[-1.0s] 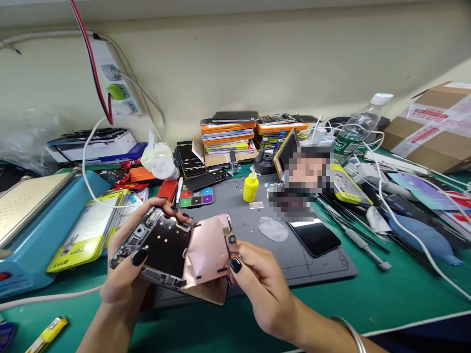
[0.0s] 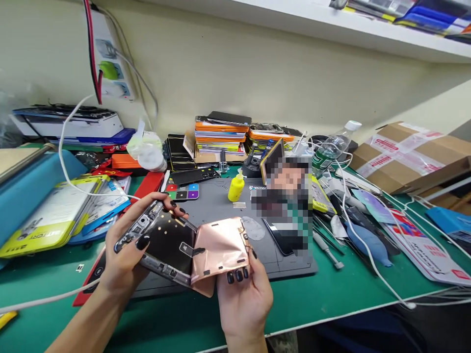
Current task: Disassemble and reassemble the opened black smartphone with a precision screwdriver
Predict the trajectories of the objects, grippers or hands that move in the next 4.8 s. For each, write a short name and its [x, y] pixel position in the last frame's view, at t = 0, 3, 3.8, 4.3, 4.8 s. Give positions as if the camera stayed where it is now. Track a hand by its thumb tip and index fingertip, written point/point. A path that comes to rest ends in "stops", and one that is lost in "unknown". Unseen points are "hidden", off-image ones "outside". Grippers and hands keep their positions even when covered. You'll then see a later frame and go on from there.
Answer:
opened black smartphone: [163, 243] [152, 233] [150, 239] [175, 240] [174, 238]
copper-backed phone display panel: [219, 251] [205, 287] [199, 299] [233, 281] [234, 266]
left hand: [151, 225]/[164, 196] [142, 215]/[164, 209] [133, 222]/[162, 209] [162, 208]/[188, 209] [163, 207]/[183, 210]
right hand: [253, 247]/[244, 241] [201, 321]/[194, 311] [198, 331]/[184, 316] [254, 290]/[259, 319] [250, 266]/[271, 298]

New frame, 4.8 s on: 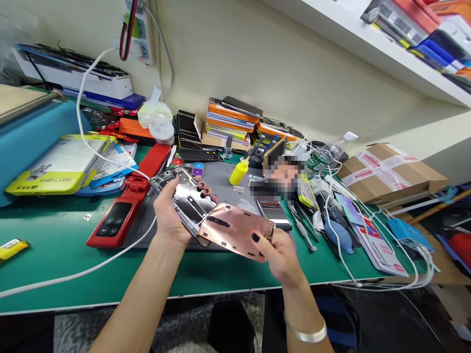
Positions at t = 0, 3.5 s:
opened black smartphone: [187, 201] [186, 215]
copper-backed phone display panel: [235, 231] [238, 293]
left hand: [181, 173]/[198, 179] [148, 182]/[190, 179]
right hand: [251, 231]/[262, 259] [272, 285]/[245, 303]

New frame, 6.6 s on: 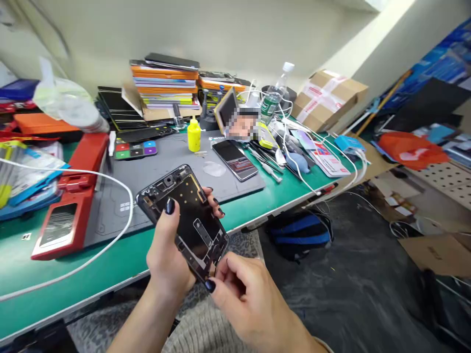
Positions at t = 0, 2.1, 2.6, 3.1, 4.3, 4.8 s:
opened black smartphone: [185, 222] [187, 224] [194, 223] [161, 180] [184, 192] [181, 189]
left hand: [173, 198]/[206, 189] [133, 169]/[208, 174] [150, 172]/[216, 179] [179, 196]/[166, 168] [151, 220]/[145, 190] [152, 205]/[151, 191]

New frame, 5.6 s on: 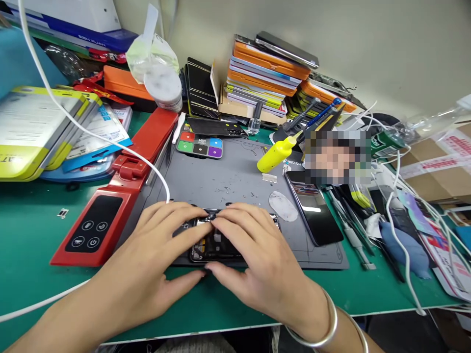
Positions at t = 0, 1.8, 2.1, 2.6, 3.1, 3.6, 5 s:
opened black smartphone: [224, 241] hidden hidden [209, 243] [210, 229] [209, 228] [202, 230]
metal tweezers: hidden [343, 301] [247, 302] [253, 241] [301, 251] [292, 260] [278, 265]
right hand: [212, 255]/[212, 230] [328, 287]/[322, 288] [242, 311]/[241, 314] [249, 251]/[245, 262] [299, 250]/[285, 243] [292, 262]/[279, 258] [273, 261]/[293, 281]

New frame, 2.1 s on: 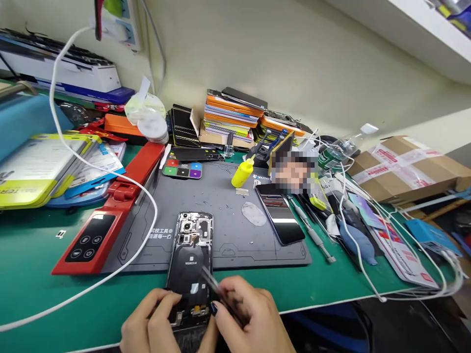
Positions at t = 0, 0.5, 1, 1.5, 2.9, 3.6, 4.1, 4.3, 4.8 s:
opened black smartphone: hidden [188, 246] [189, 234] [188, 234] [183, 237] [187, 240] stops
metal tweezers: [222, 297] [224, 241] [260, 244] [257, 255] [245, 260] [231, 241] [230, 240] [224, 236] [214, 230]
right hand: [218, 306]/[217, 309] [222, 250]/[217, 259] [259, 243]/[249, 239] [257, 256]/[247, 254] [242, 258]/[256, 270] [234, 242]/[229, 249] [209, 263]/[220, 253] [216, 246]/[219, 255] [210, 238]/[216, 246]

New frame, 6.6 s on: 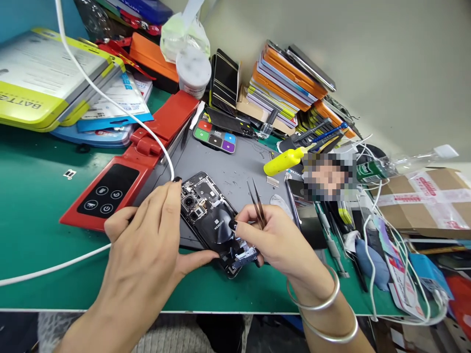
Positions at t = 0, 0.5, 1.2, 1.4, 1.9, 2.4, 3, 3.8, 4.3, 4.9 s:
opened black smartphone: [213, 224] [214, 221] [215, 216] [222, 222] [224, 222] [233, 224] [238, 231] [241, 236] [239, 233] [239, 230]
metal tweezers: [258, 206] [258, 197] [286, 212] [318, 291] [233, 328] [233, 330] [230, 332] [257, 330] [255, 242] [248, 240]
left hand: [215, 234]/[184, 184] [203, 241]/[187, 188] [227, 258]/[228, 255] [219, 265]/[231, 256] [213, 262]/[225, 252] [232, 242]/[245, 232] [235, 245]/[249, 238] [235, 237]/[234, 240] [233, 234]/[236, 239] [237, 233]/[242, 231]
right hand: [234, 227]/[240, 233] [230, 224]/[238, 227] [255, 219]/[256, 219] [278, 264]/[267, 261] [252, 304]/[232, 281] [245, 308]/[230, 284] [245, 308]/[230, 283] [263, 300]/[248, 291] [263, 239]/[268, 251] [254, 237]/[262, 243]

